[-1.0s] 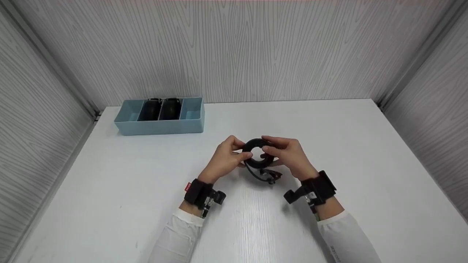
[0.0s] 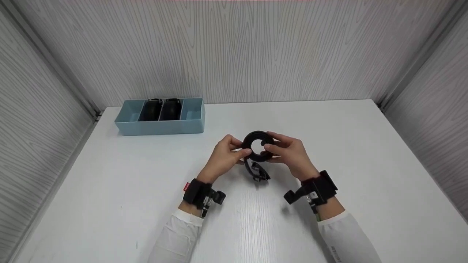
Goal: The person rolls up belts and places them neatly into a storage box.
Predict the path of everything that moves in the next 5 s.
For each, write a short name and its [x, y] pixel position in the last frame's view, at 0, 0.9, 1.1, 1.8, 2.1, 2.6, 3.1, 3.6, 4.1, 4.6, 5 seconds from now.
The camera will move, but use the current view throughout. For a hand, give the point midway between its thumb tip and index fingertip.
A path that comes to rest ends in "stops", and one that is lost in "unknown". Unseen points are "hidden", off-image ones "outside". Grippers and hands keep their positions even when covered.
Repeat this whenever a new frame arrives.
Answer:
black leather belt with buckle: [258, 148] [259, 148] [259, 147] [255, 154] [257, 153] [255, 155] [256, 153] [252, 158] [249, 152] [255, 159] [250, 156]
left hand: [243, 144] [246, 141] [246, 140] [246, 143] [246, 141] [246, 143] [247, 142] [247, 146] [242, 139] [255, 144] [240, 138]
right hand: [262, 137] [263, 134] [263, 133] [258, 140] [261, 138] [259, 141] [259, 140] [255, 146] [258, 136] [253, 144] [253, 144]

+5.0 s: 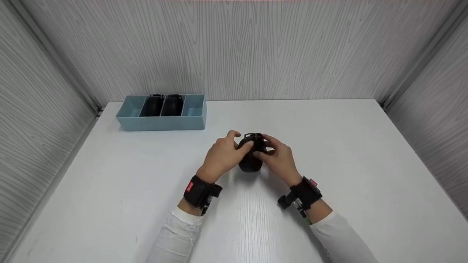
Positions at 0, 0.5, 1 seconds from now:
black leather belt with buckle: [252, 153] [243, 139] [196, 94]
left hand: [241, 134] [238, 123] [190, 81]
right hand: [255, 141] [255, 135] [265, 137]

